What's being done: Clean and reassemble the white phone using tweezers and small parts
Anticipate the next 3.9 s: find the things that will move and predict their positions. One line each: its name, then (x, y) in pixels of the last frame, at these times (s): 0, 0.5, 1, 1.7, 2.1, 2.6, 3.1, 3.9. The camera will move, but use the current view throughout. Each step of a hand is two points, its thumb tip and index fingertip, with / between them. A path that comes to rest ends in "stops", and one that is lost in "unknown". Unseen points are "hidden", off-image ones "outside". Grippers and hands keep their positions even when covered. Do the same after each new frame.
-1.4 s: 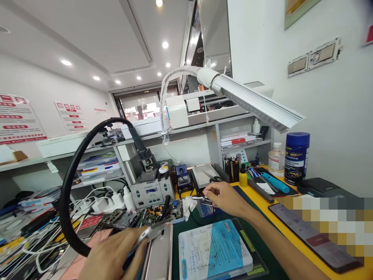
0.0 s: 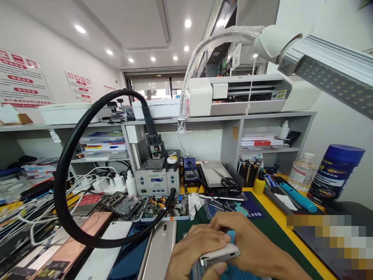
white Mi phone with a chipped corner: (216, 259) (213, 226) (205, 219) (201, 210) (209, 207) (205, 209) (209, 211) (207, 206)
left hand: (222, 268)/(230, 245) (188, 214)/(191, 213) (206, 223)/(213, 218) (211, 230)/(205, 203) (194, 205)/(194, 202) (196, 211)/(200, 204) (192, 220)/(201, 209) (185, 216)/(193, 208)
right hand: (220, 250)/(219, 244) (220, 221)/(212, 210) (222, 203)/(213, 190) (205, 223)/(196, 201) (217, 200)/(200, 205) (213, 211)/(201, 199) (215, 215)/(206, 202) (216, 209)/(214, 192)

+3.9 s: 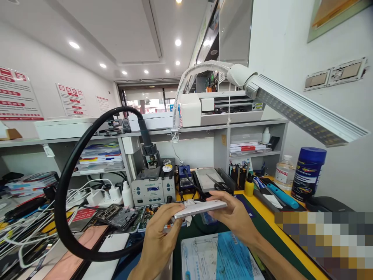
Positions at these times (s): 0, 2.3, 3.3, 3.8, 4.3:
white Mi phone with a chipped corner: (200, 208) (213, 216) (173, 199) (172, 205) (175, 211)
left hand: (181, 219)/(187, 210) (182, 222)/(177, 211) (164, 197)/(178, 192) (172, 207)/(177, 200) (172, 209)/(181, 204)
right hand: (209, 210)/(206, 195) (214, 212)/(209, 204) (225, 203)/(228, 204) (217, 209)/(218, 207) (244, 166)/(245, 165)

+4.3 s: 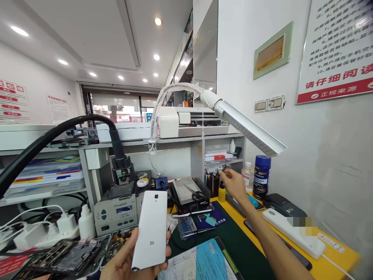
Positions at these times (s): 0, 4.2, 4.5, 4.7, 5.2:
white Mi phone with a chipped corner: (152, 229) (174, 260) (174, 267) (174, 272) outside
metal tweezers: hidden (216, 188) (207, 202) (196, 216) (192, 225)
left hand: (149, 229)/(158, 220) (173, 239)/(178, 250) unknown
right hand: (217, 173)/(218, 172) (227, 176)/(226, 177) (218, 187)/(217, 189) (209, 198)/(207, 200) (206, 207)/(203, 210)

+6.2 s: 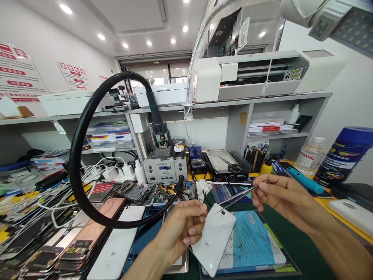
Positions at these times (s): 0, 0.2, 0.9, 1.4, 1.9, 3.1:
metal tweezers: (236, 197) (234, 198) (235, 199) (233, 201) (231, 203) (233, 198)
left hand: (208, 208)/(203, 212) (209, 208)/(205, 212) (217, 220)/(217, 220) (216, 221)/(214, 223) (210, 225)/(208, 224) (211, 211)/(215, 217)
right hand: (259, 185)/(253, 185) (258, 185)/(252, 184) (250, 181)/(246, 182) (247, 183)/(242, 183) (248, 185)/(243, 185) (251, 180)/(245, 179)

